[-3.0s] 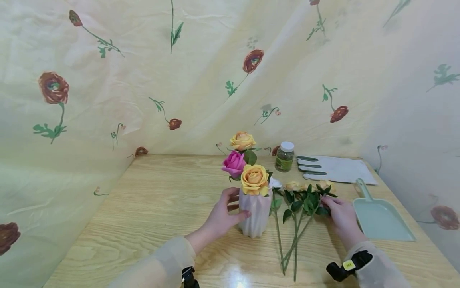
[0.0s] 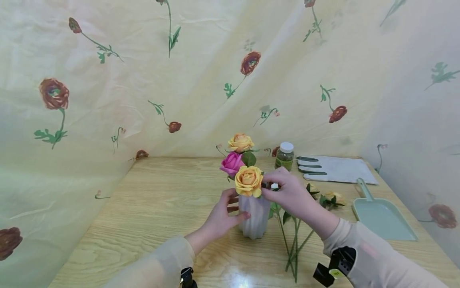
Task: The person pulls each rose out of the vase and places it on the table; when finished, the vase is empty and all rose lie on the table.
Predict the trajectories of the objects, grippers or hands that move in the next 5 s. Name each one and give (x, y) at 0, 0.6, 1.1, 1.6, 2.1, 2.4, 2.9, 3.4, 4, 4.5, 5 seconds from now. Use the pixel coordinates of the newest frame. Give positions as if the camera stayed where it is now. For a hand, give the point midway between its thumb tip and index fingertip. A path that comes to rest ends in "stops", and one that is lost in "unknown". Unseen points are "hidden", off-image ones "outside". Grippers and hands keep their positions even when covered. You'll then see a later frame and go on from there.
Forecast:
yellow rose: (249, 181) (245, 180) (248, 181) (253, 177) (267, 162) (276, 154) (288, 143) (307, 132) (344, 125) (374, 131) (369, 145)
right hand: (266, 187) (262, 180) (264, 190) (264, 183) (272, 171) (277, 163) (284, 151) (299, 143) (332, 138) (359, 141) unknown

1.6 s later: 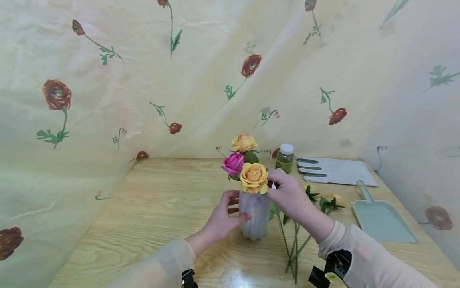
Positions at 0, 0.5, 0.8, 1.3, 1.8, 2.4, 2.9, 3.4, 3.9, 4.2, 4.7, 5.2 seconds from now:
yellow rose: (254, 178) (268, 163) (276, 155) (289, 144) (308, 133) (344, 126) (373, 133) (368, 146) (364, 157) (354, 172) (343, 191) (331, 192)
right hand: (265, 184) (273, 172) (277, 164) (285, 152) (300, 144) (332, 140) (359, 142) unknown

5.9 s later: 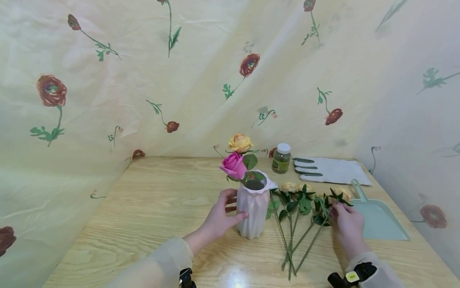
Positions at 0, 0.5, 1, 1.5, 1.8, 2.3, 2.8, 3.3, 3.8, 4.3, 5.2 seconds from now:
yellow rose: (342, 195) (341, 203) (331, 200) (324, 200) (327, 200) hidden hidden hidden (332, 202) stops
right hand: (344, 203) (342, 210) (333, 209) (326, 210) (326, 207) (323, 192) (297, 171) (271, 164) (263, 161) (255, 164) (254, 165)

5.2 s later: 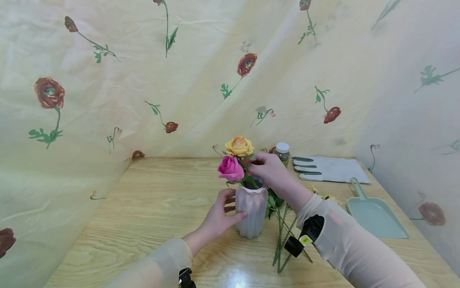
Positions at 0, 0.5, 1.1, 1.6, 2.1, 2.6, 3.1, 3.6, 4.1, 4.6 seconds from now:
yellow rose: (239, 146) (238, 145) (256, 136) (263, 132) (276, 121) (308, 122) (340, 126) (377, 134) (391, 144) (362, 167)
right hand: (252, 164) (251, 165) (261, 156) (264, 149) (279, 143) (302, 139) (325, 138) (358, 142) (373, 150) (350, 172)

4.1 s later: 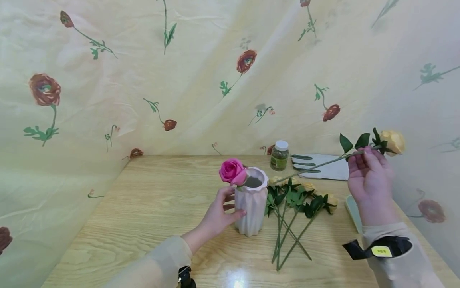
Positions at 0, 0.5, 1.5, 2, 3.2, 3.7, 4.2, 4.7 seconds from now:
yellow rose: (391, 142) (361, 165) (348, 187) (340, 201) (346, 217) (343, 216) hidden hidden
right hand: (373, 148) (350, 170) (341, 193) (335, 206) (336, 222) (330, 221) (315, 194) (286, 175)

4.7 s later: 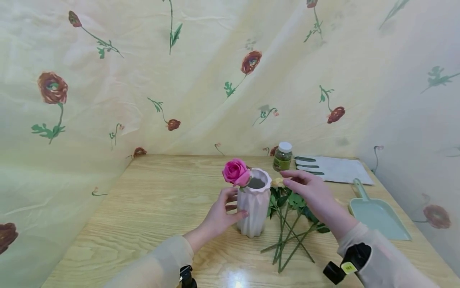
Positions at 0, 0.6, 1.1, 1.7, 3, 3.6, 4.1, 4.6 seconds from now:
pink rose: (236, 173) (236, 173) (234, 169) (241, 156) (290, 109) (349, 110) (375, 125) (386, 146)
right hand: (289, 176) (261, 177) (255, 182) (257, 171) (292, 136) (332, 131) (357, 141) (369, 155)

